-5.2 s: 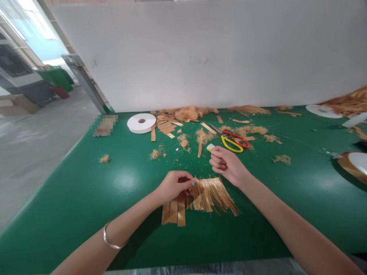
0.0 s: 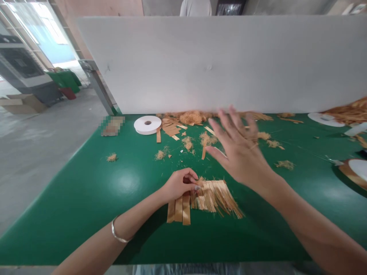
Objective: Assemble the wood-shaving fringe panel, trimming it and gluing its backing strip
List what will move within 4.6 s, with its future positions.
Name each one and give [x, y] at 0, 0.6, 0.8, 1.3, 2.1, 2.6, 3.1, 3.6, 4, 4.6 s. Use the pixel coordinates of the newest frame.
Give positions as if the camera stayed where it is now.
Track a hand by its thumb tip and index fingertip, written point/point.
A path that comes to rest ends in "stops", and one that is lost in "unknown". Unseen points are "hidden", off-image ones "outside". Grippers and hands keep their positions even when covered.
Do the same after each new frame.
left hand: [202, 188]/[196, 181] [193, 172]/[197, 171] [197, 187]/[203, 178] [198, 188]/[201, 173] [193, 182]/[200, 172] [198, 188]/[203, 176] stops
right hand: [211, 148]/[203, 132] [206, 163]/[194, 180] [189, 182]/[184, 193] unknown

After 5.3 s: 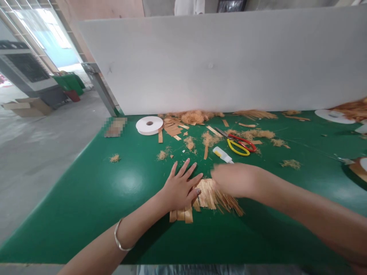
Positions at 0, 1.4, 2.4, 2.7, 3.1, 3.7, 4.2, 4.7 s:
golden-brown fringe panel: [204, 198] [204, 198] [204, 198] [204, 198] [202, 197] [196, 198] [186, 198] [186, 198]
scissors with red and yellow handles: [236, 142] [236, 142] [236, 142] [236, 142] [236, 142] [234, 140] [250, 132] [239, 105]
left hand: [200, 190]/[204, 175] [190, 212]/[201, 183] [188, 195]/[195, 183] [203, 172]/[200, 169] [198, 173]/[191, 178] [196, 179]/[199, 177] [193, 171]/[193, 167] [193, 166]/[192, 176]
right hand: [200, 182]/[201, 176] [203, 151]/[181, 167] [193, 168]/[184, 173] [194, 161]/[189, 167] [250, 134]/[241, 136] [234, 146]/[237, 144] [239, 138]/[248, 135] [227, 123]/[233, 120]

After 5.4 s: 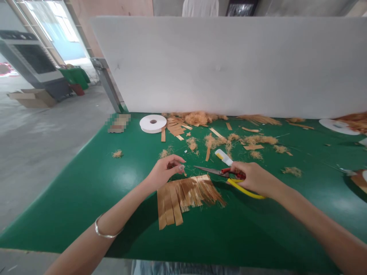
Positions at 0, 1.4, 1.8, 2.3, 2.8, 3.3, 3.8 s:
scissors with red and yellow handles: [229, 176] [212, 187] [208, 185] [207, 187] [207, 187] [207, 187] [228, 172]
left hand: [183, 166]/[184, 164] [184, 168]/[182, 167] [184, 168]/[183, 167] [183, 167]/[182, 165] [184, 166]/[179, 167] [183, 166]/[176, 164] [181, 163]/[176, 161]
right hand: [232, 180]/[234, 177] [219, 187]/[224, 187] [212, 184]/[217, 184] [212, 186]/[218, 186] [212, 187]/[218, 186] [212, 186]/[217, 185] [232, 176]/[235, 175]

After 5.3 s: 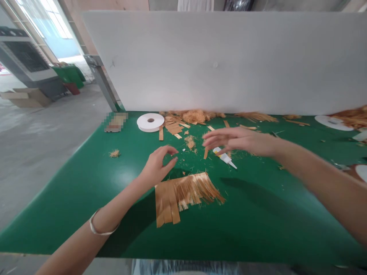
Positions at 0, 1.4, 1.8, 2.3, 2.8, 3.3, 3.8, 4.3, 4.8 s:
golden-brown fringe panel: [186, 195] [186, 195] [186, 195] [186, 195] [186, 195] [186, 195] [186, 195] [187, 196] [198, 193]
left hand: [176, 158]/[178, 153] [187, 139]/[187, 122] [170, 142]/[171, 136] [153, 145]/[158, 139] [173, 180]/[173, 159] [175, 180]/[173, 158] [172, 171]/[171, 158] [174, 182]/[174, 159] [189, 190]/[187, 175]
right hand: [221, 144]/[203, 139] [191, 144]/[187, 130] [205, 130]/[205, 136] [222, 114]/[219, 123] [204, 139]/[200, 136] [205, 140]/[197, 132] [207, 139]/[198, 141] [185, 186]/[189, 176] [207, 165]/[199, 170]

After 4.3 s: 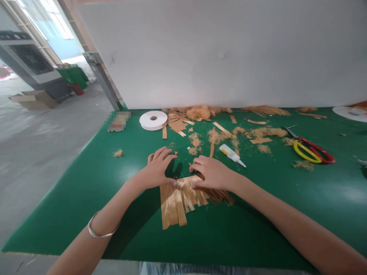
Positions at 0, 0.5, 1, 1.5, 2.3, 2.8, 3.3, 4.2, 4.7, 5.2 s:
golden-brown fringe panel: [193, 196] [204, 193] [205, 198] [204, 197] [203, 198] [204, 198] [204, 196] [204, 197] [205, 195] [205, 194]
left hand: [179, 182]/[178, 158] [194, 191]/[193, 175] [193, 184]/[188, 178] [187, 177]/[187, 177] [197, 179]/[195, 183] [201, 181]/[199, 184] [202, 184]/[199, 186] [201, 186]/[200, 189] [200, 184]/[199, 188] [200, 184]/[198, 186]
right hand: [190, 186]/[194, 175] [214, 164]/[204, 169] [204, 180]/[210, 192] [190, 216]/[192, 204] [195, 183]/[203, 192] [201, 175]/[201, 181] [200, 178]/[199, 183] [201, 182]/[202, 186] [204, 178]/[206, 182] [211, 168]/[209, 166]

